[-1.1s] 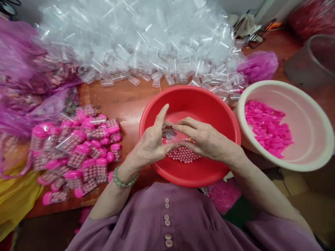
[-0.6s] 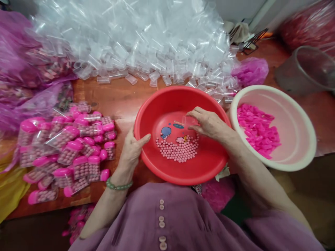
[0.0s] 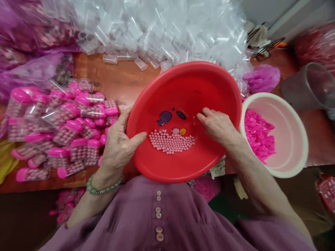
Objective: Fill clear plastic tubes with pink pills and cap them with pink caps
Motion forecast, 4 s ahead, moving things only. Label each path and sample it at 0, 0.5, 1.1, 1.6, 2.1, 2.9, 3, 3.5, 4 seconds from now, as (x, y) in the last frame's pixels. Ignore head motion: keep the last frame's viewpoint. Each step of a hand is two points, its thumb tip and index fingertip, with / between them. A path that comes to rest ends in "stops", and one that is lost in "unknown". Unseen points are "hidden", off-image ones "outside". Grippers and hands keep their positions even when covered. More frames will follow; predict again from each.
red plastic basin: (184, 122) (181, 113) (181, 112) (178, 117) (169, 127) stops
clear plastic tube: (198, 121) (187, 139) (159, 140) (150, 140) (164, 129) (161, 122) (160, 122) (158, 130) (156, 131)
left hand: (149, 132)/(141, 107) (156, 126)/(148, 99) (153, 130)/(142, 109) (137, 124)/(133, 108) (141, 122)/(125, 97) (165, 126)/(168, 122) (166, 131)/(169, 123) (166, 141)/(172, 129) (163, 141)/(170, 130)
right hand: (203, 121)/(198, 121) (191, 141)/(191, 146) (156, 152)/(154, 152) (147, 150)/(143, 140) (161, 144)/(155, 124) (170, 131)/(169, 135) (172, 129)/(174, 131) (163, 135)/(160, 122) (158, 137)/(163, 129)

